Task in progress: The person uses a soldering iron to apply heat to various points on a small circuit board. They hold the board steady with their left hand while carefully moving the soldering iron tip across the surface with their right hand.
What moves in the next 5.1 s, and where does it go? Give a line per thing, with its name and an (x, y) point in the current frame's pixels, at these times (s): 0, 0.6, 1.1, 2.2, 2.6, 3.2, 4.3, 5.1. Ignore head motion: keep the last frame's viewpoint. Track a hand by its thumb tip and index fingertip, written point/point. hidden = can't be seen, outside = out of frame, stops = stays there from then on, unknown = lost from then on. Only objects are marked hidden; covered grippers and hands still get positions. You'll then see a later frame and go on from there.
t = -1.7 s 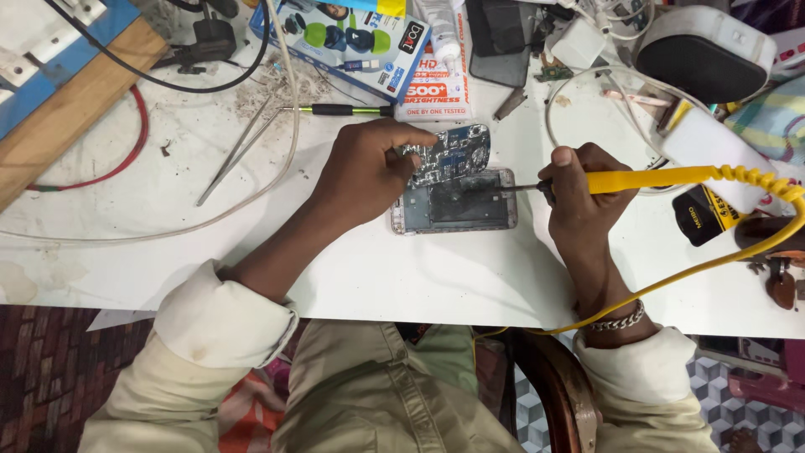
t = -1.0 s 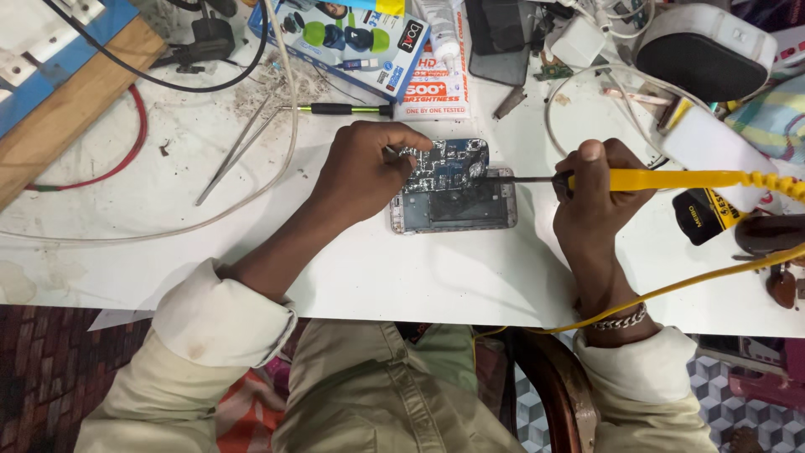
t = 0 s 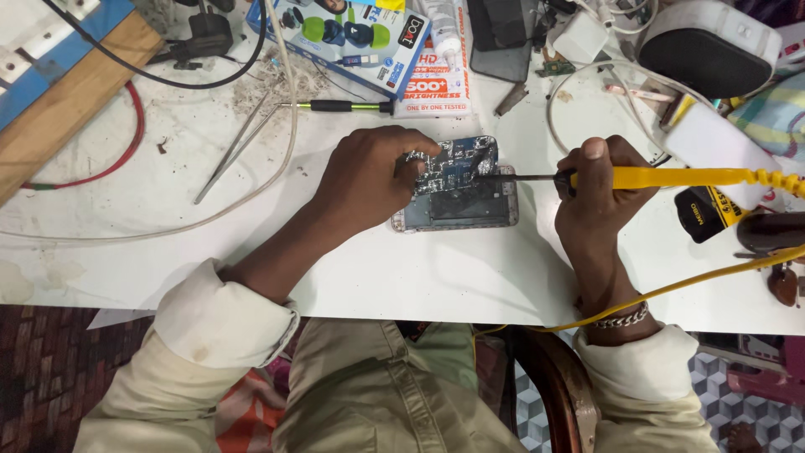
small blue circuit board: (453, 164) (459, 161) (459, 164) (463, 186) (462, 191) (459, 192) (460, 201) (459, 205)
left hand: (422, 167)/(435, 151) (427, 164)/(439, 149) (427, 171)/(442, 157) (433, 184)/(448, 174) (437, 193)/(446, 175) (443, 216)/(449, 168) (436, 244)/(452, 174) (421, 240)/(440, 185)
right hand: (596, 137)/(577, 172) (604, 137)/(581, 172) (601, 136)/(577, 173) (606, 136)/(576, 172) (602, 136)/(576, 179) (591, 141)/(572, 171) (582, 141)/(559, 177) (594, 143)/(565, 178)

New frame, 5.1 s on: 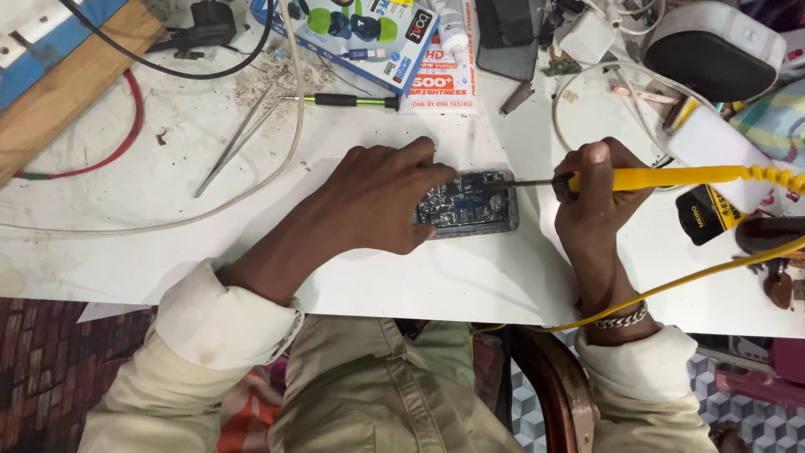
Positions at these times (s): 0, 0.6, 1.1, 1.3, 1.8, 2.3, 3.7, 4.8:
yellow soldering iron: (609, 180) (607, 180) (609, 173) (610, 165) (612, 156) (613, 165) (611, 170) (611, 160)
right hand: (601, 142)/(569, 176) (601, 144)/(565, 177) (602, 131)/(574, 169) (601, 123)/(576, 168) (605, 114)/(569, 166) (613, 127)/(570, 165) (605, 134)/(567, 171) (607, 119)/(573, 167)

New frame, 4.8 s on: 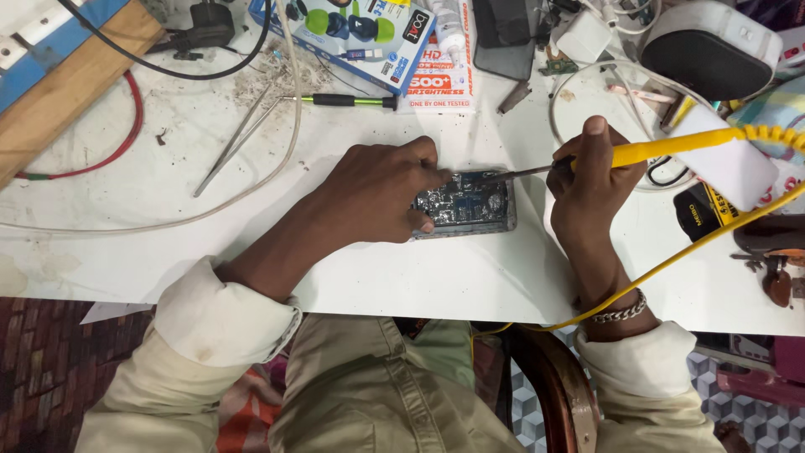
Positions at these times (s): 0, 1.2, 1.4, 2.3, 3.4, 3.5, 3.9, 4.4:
yellow soldering iron: (606, 157) (609, 143) (607, 152) (602, 179) (605, 156) (605, 152) (604, 146) (606, 145)
left hand: (427, 231)/(444, 183) (429, 235)/(453, 205) stops
right hand: (602, 116)/(570, 165) (602, 105)/(573, 151) (599, 113)/(570, 157) (590, 142)/(562, 175) (599, 117)/(570, 161) (597, 114)/(570, 160) stops

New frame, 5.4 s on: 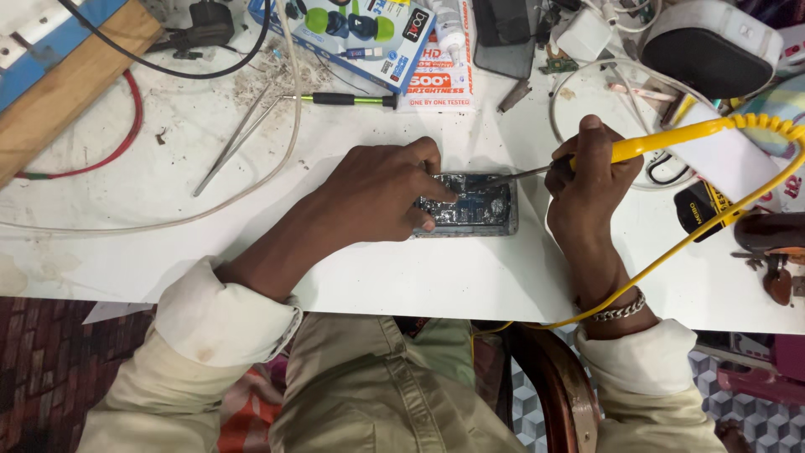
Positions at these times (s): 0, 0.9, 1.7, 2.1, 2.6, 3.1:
yellow soldering iron: (606, 154) (611, 158) (611, 173) (611, 166) (611, 150) (611, 147)

